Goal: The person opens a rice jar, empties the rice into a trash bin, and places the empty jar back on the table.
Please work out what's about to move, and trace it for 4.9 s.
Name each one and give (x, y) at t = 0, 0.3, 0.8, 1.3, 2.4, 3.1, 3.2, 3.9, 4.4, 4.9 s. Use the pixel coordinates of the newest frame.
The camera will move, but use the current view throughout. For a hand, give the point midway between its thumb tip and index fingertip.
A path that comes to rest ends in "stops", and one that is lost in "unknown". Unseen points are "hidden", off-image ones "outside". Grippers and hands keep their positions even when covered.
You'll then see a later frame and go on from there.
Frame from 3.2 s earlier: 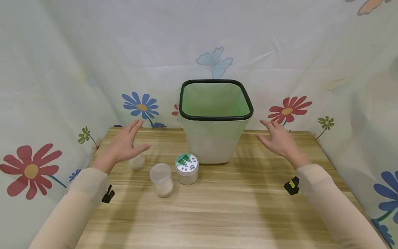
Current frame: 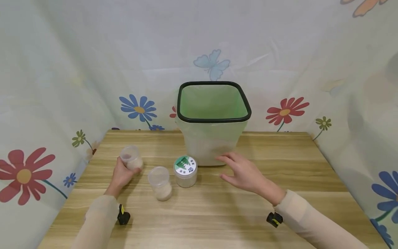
clear plastic rice jar: (132, 158) (133, 159) (135, 158) (135, 152) (144, 150) (174, 154) (178, 154) (195, 159) (203, 163) (206, 165)
clear plastic jar lid: (129, 152) (130, 152) (133, 151) (134, 146) (146, 141) (178, 147) (182, 147) (200, 153) (211, 158) (216, 160)
left hand: (138, 161) (139, 161) (141, 160) (141, 156) (150, 154) (178, 157) (182, 158) (196, 162) (204, 166) (208, 166)
right hand: (220, 166) (217, 168) (216, 168) (214, 169) (211, 167) (210, 162) (210, 161) (215, 157) stops

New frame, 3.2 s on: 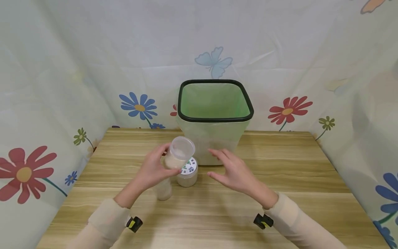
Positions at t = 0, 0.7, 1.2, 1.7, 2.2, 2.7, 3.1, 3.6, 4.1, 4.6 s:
clear plastic rice jar: (178, 155) (194, 160) (202, 164) (206, 166) stops
clear plastic jar lid: (182, 147) (201, 154) (211, 159) (216, 160) stops
left hand: (182, 157) (197, 162) (205, 166) (208, 166) (209, 165) stops
right hand: (211, 162) (216, 157) stops

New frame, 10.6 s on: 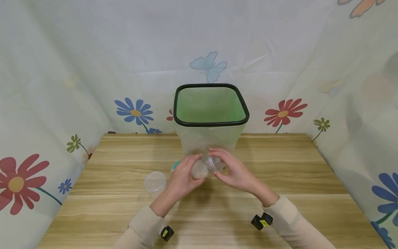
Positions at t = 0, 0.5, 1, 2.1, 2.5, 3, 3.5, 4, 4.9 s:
clear plastic rice jar: (203, 167) (202, 168) (203, 168) (202, 168) (202, 168) (199, 165) (197, 163) stops
clear plastic jar lid: (215, 163) (214, 164) (214, 164) (215, 163) (216, 161) (222, 159) (224, 164) (226, 169) (235, 172)
left hand: (206, 166) (205, 166) (205, 166) (205, 167) (205, 167) (201, 164) (198, 162) (197, 163) (196, 165)
right hand: (214, 163) (214, 164) (212, 165) (213, 162) (216, 160) (221, 159) (221, 163) (223, 168) (233, 170)

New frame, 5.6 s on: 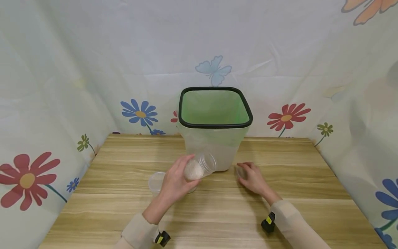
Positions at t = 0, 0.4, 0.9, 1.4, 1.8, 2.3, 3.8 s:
clear plastic rice jar: (200, 167) (200, 167) (200, 167) (195, 165) (188, 163) (176, 159) (155, 130)
left hand: (200, 167) (201, 167) (200, 167) (197, 166) (189, 164) (178, 160) (157, 132)
right hand: (240, 169) (241, 167) (241, 167) (243, 163) (246, 158) (250, 149) (260, 113)

